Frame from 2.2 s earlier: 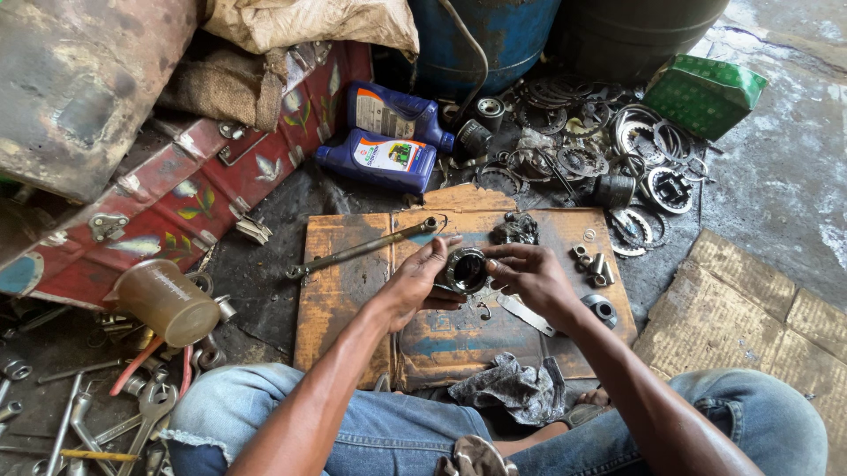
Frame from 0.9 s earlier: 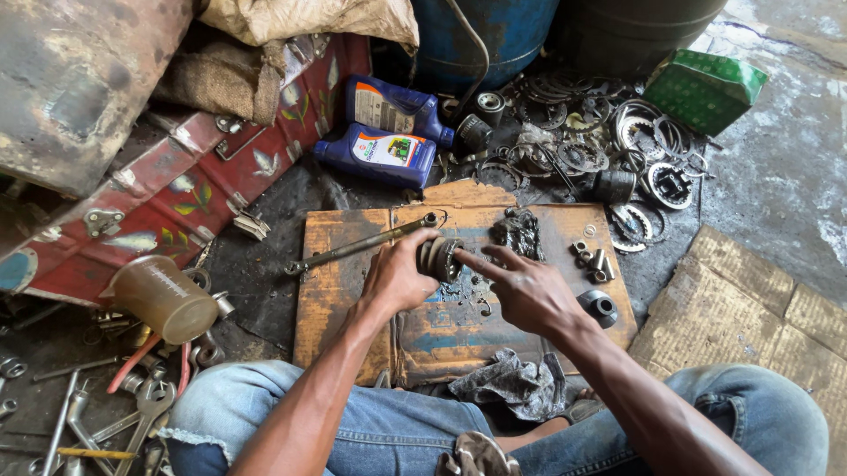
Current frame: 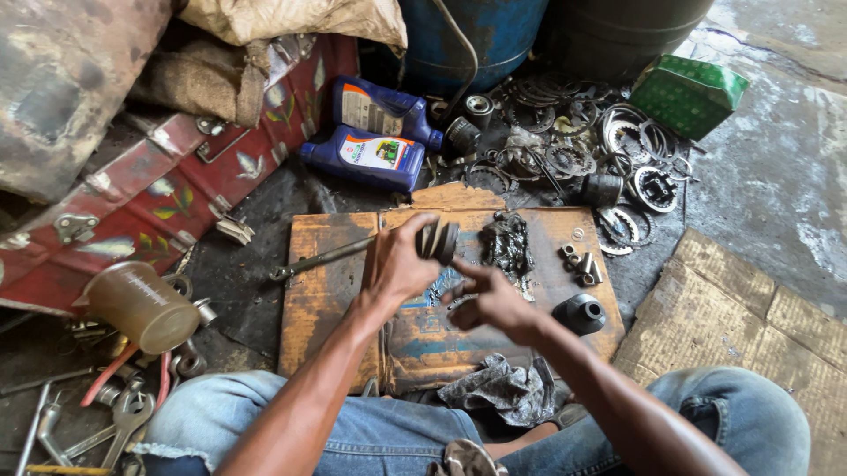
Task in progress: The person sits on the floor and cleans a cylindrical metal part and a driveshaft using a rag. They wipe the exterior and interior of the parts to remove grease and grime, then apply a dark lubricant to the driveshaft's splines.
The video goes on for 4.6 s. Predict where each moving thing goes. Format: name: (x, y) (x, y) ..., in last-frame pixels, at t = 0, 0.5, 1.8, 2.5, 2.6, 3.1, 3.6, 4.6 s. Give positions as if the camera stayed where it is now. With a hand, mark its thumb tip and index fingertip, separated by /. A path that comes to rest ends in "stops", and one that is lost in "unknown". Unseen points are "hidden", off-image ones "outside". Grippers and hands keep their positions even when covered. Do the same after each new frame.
cylindrical metal joint housing: (435, 241) (495, 183) (491, 215) (421, 233) (426, 234) (429, 248) (449, 262) (482, 238)
left hand: (429, 254)/(433, 218) (488, 184)/(509, 164) (480, 241)/(492, 191) (412, 262)/(413, 216) (396, 240)/(409, 210) (398, 218)/(425, 216) (431, 236)/(453, 234) (490, 235)/(490, 220)
right hand: (461, 313)/(450, 259) (526, 237)/(524, 223) (533, 274)/(524, 251) (481, 284)/(447, 248) (476, 285)/(444, 247) (461, 276)/(460, 225) (473, 269)/(469, 225) (507, 249)/(498, 195)

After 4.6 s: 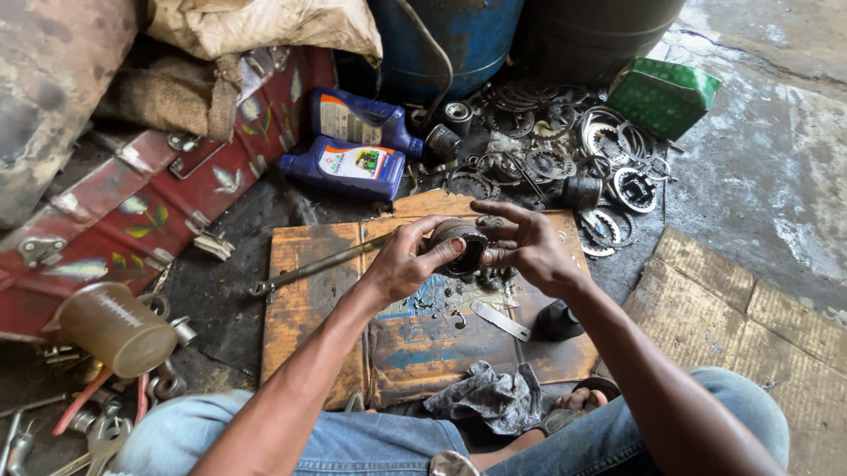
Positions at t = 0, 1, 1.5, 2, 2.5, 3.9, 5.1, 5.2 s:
cylindrical metal joint housing: (458, 247) (516, 195) (518, 195) (519, 196) (519, 196) (505, 208) (506, 197) (506, 193)
left hand: (463, 245)/(466, 228) (519, 225)/(527, 180) (522, 226)/(529, 182) (520, 229)/(526, 185) (523, 228)/(531, 183) (508, 199)/(503, 200) (515, 192)/(505, 201) (517, 187)/(506, 190)
right hand: (483, 257)/(474, 203) (535, 203)/(532, 180) (536, 199)/(534, 177) (540, 198)/(536, 177) (538, 199)/(535, 179) (528, 209)/(532, 191) (529, 215)/(520, 208) (541, 212)/(527, 206)

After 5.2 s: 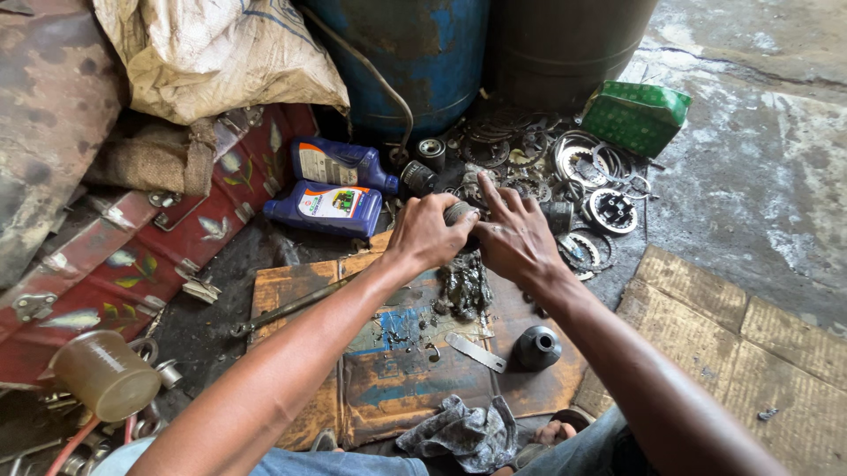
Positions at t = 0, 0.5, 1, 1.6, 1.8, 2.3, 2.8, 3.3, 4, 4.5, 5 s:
cylindrical metal joint housing: (459, 219) (450, 223) (436, 220) (434, 232) (430, 238) (422, 226) (433, 226) (440, 224) (438, 231) (434, 227) (436, 220)
left hand: (467, 215)/(460, 217) (462, 221)/(447, 202) (437, 214)/(393, 207) (442, 232)/(425, 223) (426, 223)/(427, 224) (415, 216)/(404, 217) (427, 213)/(422, 213) (436, 218)/(425, 207) (440, 216)/(432, 220) (443, 209)/(429, 214) (429, 221)/(421, 218)
right hand: (497, 237)/(484, 231) (480, 262)/(458, 226) (443, 282)/(431, 240) (454, 294)/(442, 266) (448, 298)/(438, 273) (440, 297)/(433, 247) (455, 278)/(445, 226) (458, 286)/(442, 241) (447, 299)/(447, 257) (450, 290)/(449, 246) (446, 300)/(452, 232)

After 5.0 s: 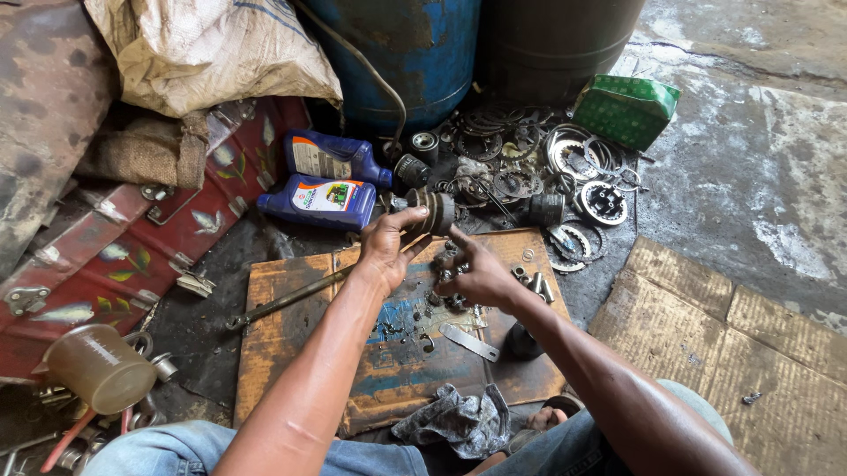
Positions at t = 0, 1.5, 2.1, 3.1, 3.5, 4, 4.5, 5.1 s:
cylindrical metal joint housing: (429, 213) (424, 231) (406, 233) (351, 258) (335, 258) (334, 264) (329, 268) (340, 277)
black grease-soaked rag: (451, 271) (451, 271) (451, 271) (434, 268) (378, 296) (399, 295) (395, 295) (377, 298)
left hand: (422, 214)/(414, 211) (419, 225)/(410, 225) (400, 228)/(393, 226) (343, 253)/(345, 251) (320, 253)/(324, 251) (317, 261)/(325, 260) (296, 257)/(327, 255) (308, 261)/(338, 267)
right hand: (439, 292)/(445, 225) (450, 288)/(464, 239) (408, 312)/(435, 277) (448, 294)/(454, 294) (406, 314)/(405, 292) (449, 322)/(437, 308) (434, 317)/(439, 307) (402, 320)/(386, 284)

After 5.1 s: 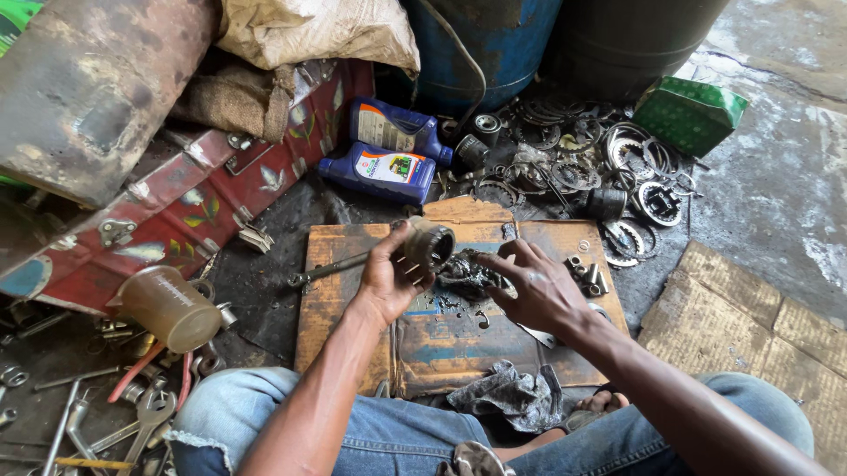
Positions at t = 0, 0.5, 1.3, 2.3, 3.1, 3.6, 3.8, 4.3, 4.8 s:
cylindrical metal joint housing: (426, 246) (441, 259) (423, 255) (426, 264) (441, 266) (437, 248) (415, 248) (418, 247) (419, 257)
left hand: (404, 227)/(420, 238) (447, 255)/(441, 251) (414, 236)/(420, 239) (412, 237)/(423, 252) (448, 254)/(434, 254) (430, 244)/(436, 227) (401, 234)/(409, 228) (395, 228)/(412, 239) (400, 239)/(423, 232)
right hand: (485, 292)/(472, 257) (482, 303)/(464, 260) (470, 311)/(457, 268) (492, 299)/(498, 277) (482, 308)/(456, 278) (474, 318)/(442, 263) (479, 307)/(458, 260) (487, 307)/(499, 299) (477, 291)/(495, 265)

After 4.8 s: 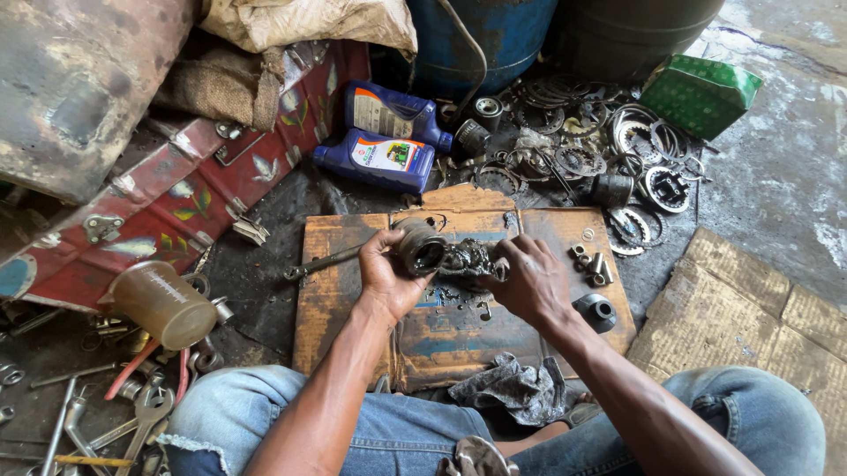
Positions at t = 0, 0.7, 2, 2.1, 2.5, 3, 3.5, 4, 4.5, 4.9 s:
cylindrical metal joint housing: (418, 249) (448, 259) (387, 231) (388, 231) (406, 230) (415, 238) (447, 251) (433, 242) (422, 242) (420, 241)
left hand: (398, 231)/(422, 223) (456, 250)/(456, 249) (371, 229)/(371, 211) (367, 226)/(375, 210) (372, 223)/(407, 207) (385, 234)/(410, 215) (447, 240)/(426, 224) (433, 233)/(416, 213) (405, 230)/(411, 226) (399, 227)/(408, 224)
right hand: (479, 284)/(497, 255) (480, 291)/(465, 279) (482, 287)/(480, 238) (487, 296)/(489, 250) (448, 317)/(447, 275) (484, 282)/(472, 250) (488, 279)/(484, 274) (469, 320)/(440, 249) (453, 321)/(451, 241) (472, 304)/(446, 261)

